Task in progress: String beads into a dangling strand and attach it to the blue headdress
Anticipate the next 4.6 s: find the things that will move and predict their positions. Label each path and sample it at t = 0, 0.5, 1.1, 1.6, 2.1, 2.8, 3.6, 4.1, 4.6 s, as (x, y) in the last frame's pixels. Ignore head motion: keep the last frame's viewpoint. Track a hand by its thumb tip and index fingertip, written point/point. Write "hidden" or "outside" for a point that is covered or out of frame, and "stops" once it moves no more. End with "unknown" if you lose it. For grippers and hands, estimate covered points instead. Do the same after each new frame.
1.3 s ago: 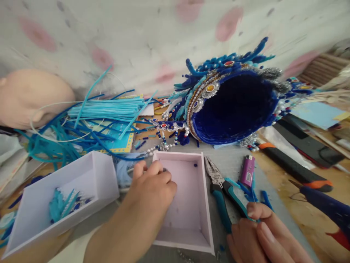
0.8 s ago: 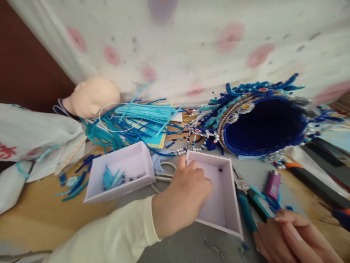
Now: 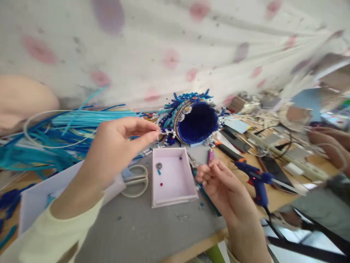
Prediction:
blue and white bead strand: hidden (204, 186) (205, 185) (204, 212) hidden hidden (203, 191) (185, 194) (204, 198)
dark blue bead: hidden hidden hidden (184, 154) hidden hidden hidden (185, 185) hidden
left hand: (159, 131)/(159, 131) (167, 137)/(163, 139) (145, 124)/(149, 123) (189, 146)/(192, 153) (197, 155)/(198, 161) (207, 174)/(196, 171) (201, 172)/(201, 181) (179, 145)/(175, 154) (180, 150)/(173, 166)
right hand: (213, 167)/(213, 169) (218, 161)/(219, 161) (223, 164)/(224, 164) (202, 173)/(197, 181) (201, 173)/(197, 182) (200, 180)/(199, 192) (206, 172)/(195, 188) (194, 170)/(175, 180) (180, 188)/(173, 199)

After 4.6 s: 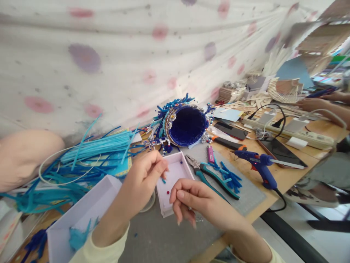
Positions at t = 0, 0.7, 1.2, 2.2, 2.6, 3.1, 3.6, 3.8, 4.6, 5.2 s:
blue and white bead strand: (199, 195) (225, 195) (216, 175) (218, 182) (216, 187) (215, 188) (218, 194) (218, 194) (219, 197) (212, 186)
round silver charm with teal piece: (163, 175) (163, 175) (163, 175) (163, 175) hidden hidden hidden hidden (158, 190) (163, 184)
left hand: (168, 157)/(165, 173) (175, 164)/(176, 176) (165, 188)/(168, 190) (163, 189)/(167, 194) (163, 188)/(169, 193) (166, 182)/(171, 185) (178, 184)/(185, 189) (181, 180)/(187, 182) (166, 183)/(174, 183) (169, 182)/(165, 175)
right hand: (175, 191)/(173, 203) (202, 173)/(203, 185) (217, 154)/(217, 159) (215, 159)/(219, 161) (211, 163)/(217, 165) (210, 164)/(216, 166) (215, 163)/(218, 168) (214, 163)/(218, 167) (214, 169)/(217, 170) (209, 161)/(202, 161)

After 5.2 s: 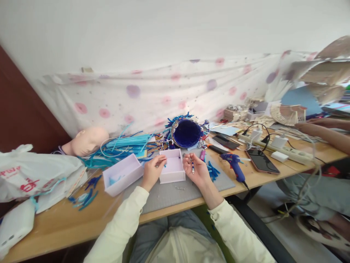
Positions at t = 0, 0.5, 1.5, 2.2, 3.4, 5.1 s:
round silver charm with teal piece: (164, 165) (158, 164) hidden hidden hidden (164, 158)
left hand: (167, 160)/(166, 157) (165, 162)/(163, 153) (171, 164)/(170, 167) (168, 159)/(171, 161) (168, 153)/(166, 150) (170, 159)/(166, 158)
right hand: (193, 152)/(189, 151) (194, 151)/(190, 152) (193, 153)/(194, 156) (191, 153)/(193, 156) (176, 159)/(173, 157) unknown

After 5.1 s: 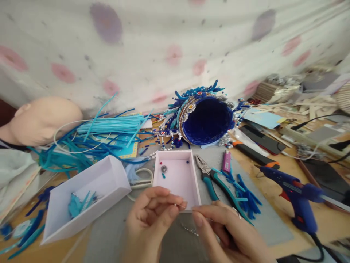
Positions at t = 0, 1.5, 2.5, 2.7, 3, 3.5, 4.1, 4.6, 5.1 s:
small white bead: (176, 205) (164, 216) (163, 219) (163, 219) (165, 220) hidden hidden hidden hidden
left hand: (180, 205)/(167, 194) (170, 215)/(159, 196) (165, 221)/(156, 194) (168, 220)/(157, 195) (170, 220)/(159, 195) (183, 225)/(186, 220) (173, 204)/(177, 197) (159, 187)/(161, 195) (158, 186)/(160, 195)

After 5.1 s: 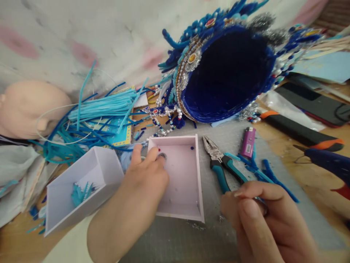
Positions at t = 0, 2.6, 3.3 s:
left hand: (154, 179)/(159, 186) (141, 249)/(109, 228) (142, 197)/(132, 178)
right hand: (241, 197)/(234, 197) outside/(155, 249) (169, 227)/(134, 257)

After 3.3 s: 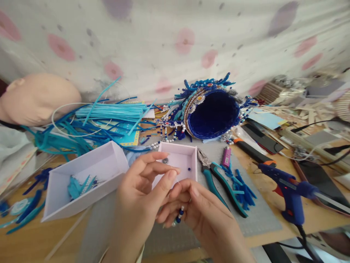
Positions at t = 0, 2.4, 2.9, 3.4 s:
left hand: (174, 166)/(164, 157) (155, 203)/(154, 210) (148, 202)/(150, 209) (153, 201)/(154, 207)

